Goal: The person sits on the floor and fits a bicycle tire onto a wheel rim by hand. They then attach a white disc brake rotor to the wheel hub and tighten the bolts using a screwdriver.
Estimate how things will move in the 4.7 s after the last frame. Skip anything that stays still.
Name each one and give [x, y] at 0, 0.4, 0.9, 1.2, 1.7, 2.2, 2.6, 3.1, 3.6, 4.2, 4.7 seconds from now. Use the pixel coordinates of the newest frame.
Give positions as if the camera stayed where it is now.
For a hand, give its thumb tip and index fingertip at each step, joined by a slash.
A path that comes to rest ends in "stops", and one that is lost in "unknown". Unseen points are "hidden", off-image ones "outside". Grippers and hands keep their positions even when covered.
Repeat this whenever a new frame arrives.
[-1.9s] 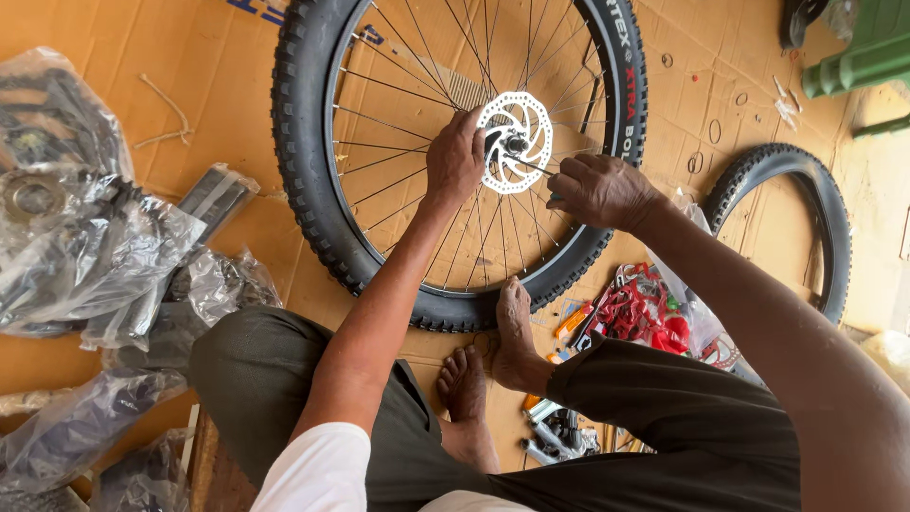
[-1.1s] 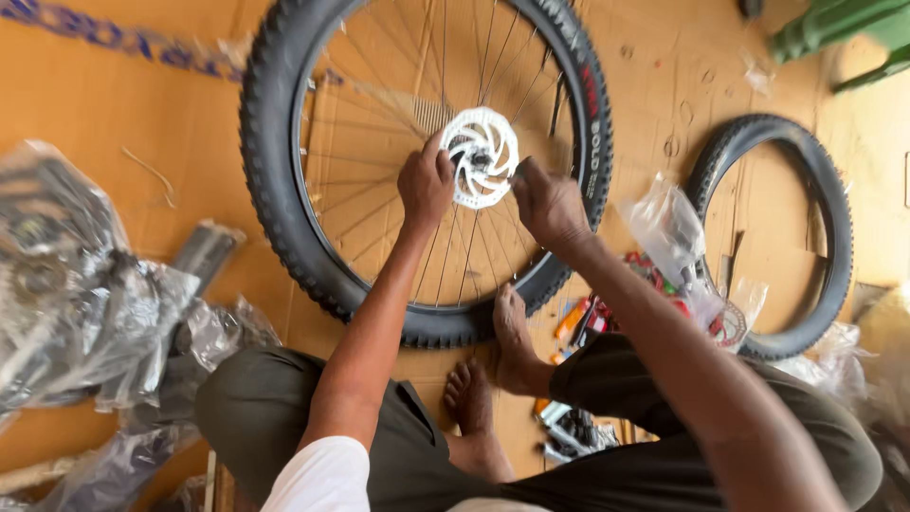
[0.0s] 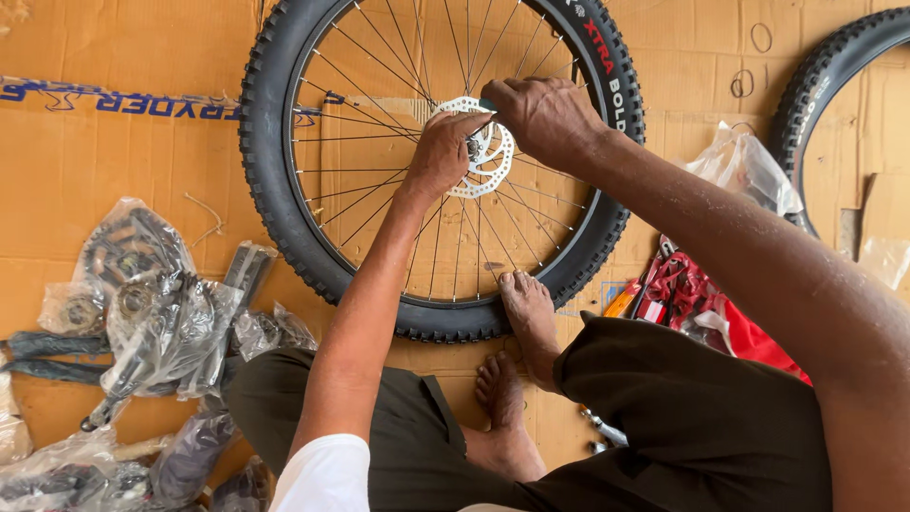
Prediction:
teal T-handle screwdriver: [486, 111] [486, 113] [491, 117] [502, 105] [512, 114] [504, 122] [511, 124] [508, 113] [522, 117] [505, 113] [509, 108]
left hand: [463, 133]/[488, 115] [461, 132]/[484, 119] [475, 128]/[492, 124] [487, 129]/[491, 127] [498, 126]/[502, 121] [492, 125]/[493, 130] [494, 125]/[492, 127] [491, 123]/[500, 127] [486, 115]/[501, 124] [490, 119]/[493, 124] [483, 119]/[492, 123]
right hand: [511, 103]/[505, 100] [504, 110]/[497, 103] [498, 124]/[479, 126] [501, 117]/[508, 82] [500, 117]/[502, 59] [490, 123]/[496, 98] [494, 139]/[503, 97] [513, 99]/[522, 87] [508, 113]/[515, 70] [501, 104]/[511, 75] [500, 123]/[506, 61]

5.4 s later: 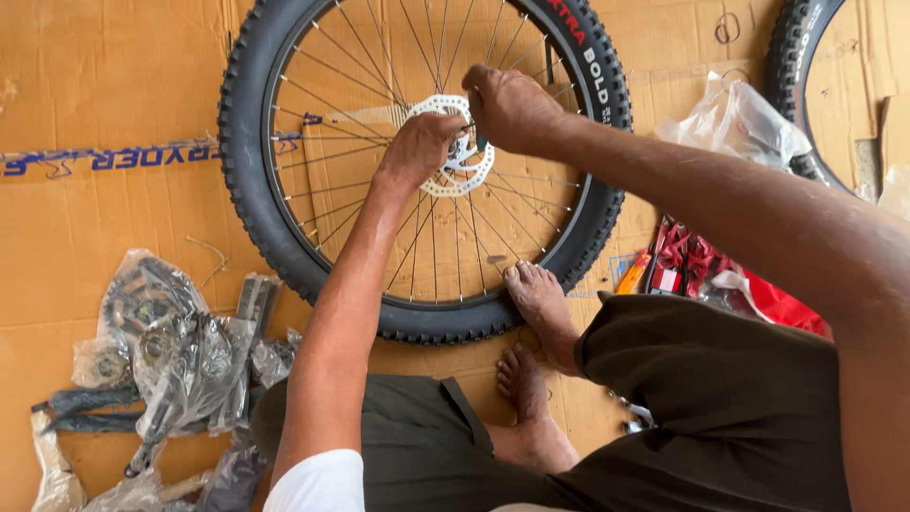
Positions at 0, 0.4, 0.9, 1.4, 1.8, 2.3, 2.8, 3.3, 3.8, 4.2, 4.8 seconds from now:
bicycle wheel with black tire and white disc rotor: [425, 144] [426, 143] [432, 163] [403, 170] [391, 170] [364, 170] [364, 171] [371, 167] [371, 168] [380, 161] [403, 160]
teal T-handle screwdriver: [476, 124] [454, 119] [459, 131] [433, 136] [426, 138] [441, 144] [437, 146] [445, 144] [452, 141] [474, 108] [425, 112]
left hand: [456, 128]/[473, 129] [461, 129]/[459, 137] [441, 156]/[437, 132] [308, 246]/[263, 247] [283, 222]/[247, 236] [279, 223]/[265, 229] [278, 225]/[264, 231] [275, 226]/[257, 230] [272, 227]/[256, 230] [281, 220]/[243, 230] [413, 170]/[423, 136]
right hand: [480, 108]/[482, 102] [481, 122]/[461, 99] [460, 132]/[459, 113] [468, 143]/[427, 132] [448, 140]/[444, 137] [468, 147]/[473, 143] [463, 132]/[466, 127] [467, 151]/[467, 137] [461, 137]/[467, 141] [476, 123]/[480, 118] [429, 114]/[433, 101]

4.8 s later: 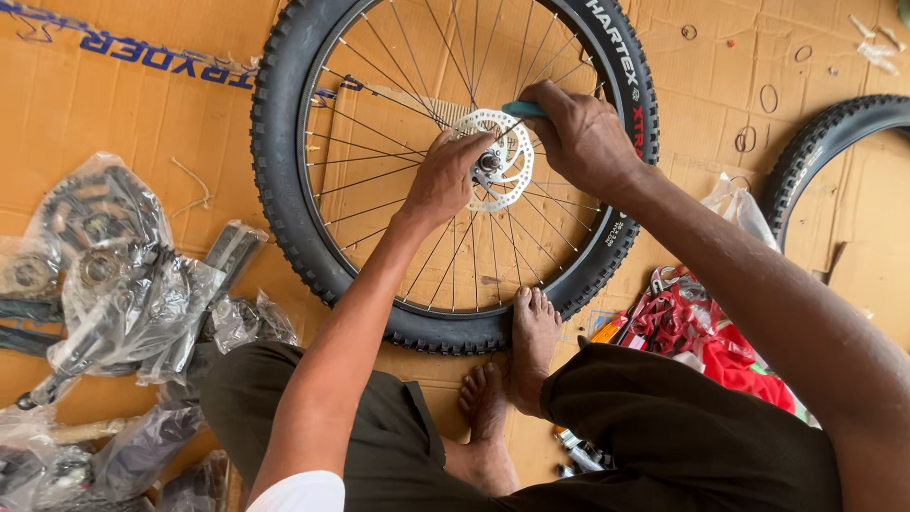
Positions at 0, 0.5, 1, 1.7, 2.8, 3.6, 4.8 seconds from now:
bicycle wheel with black tire and white disc rotor: [456, 151] [462, 151] [465, 149] [486, 138] stops
teal T-handle screwdriver: [519, 115] [519, 114] [529, 129] [536, 124] [529, 124] [541, 121] [543, 127]
left hand: [463, 164]/[485, 134] [462, 161]/[491, 133] [510, 151]/[510, 138] [510, 139]/[508, 136] stops
right hand: [524, 119]/[530, 107] [527, 116]/[531, 103] [530, 142]/[542, 107] [521, 155]/[539, 116] [536, 126]/[555, 120] [542, 140]/[540, 121] [538, 152]/[544, 118]

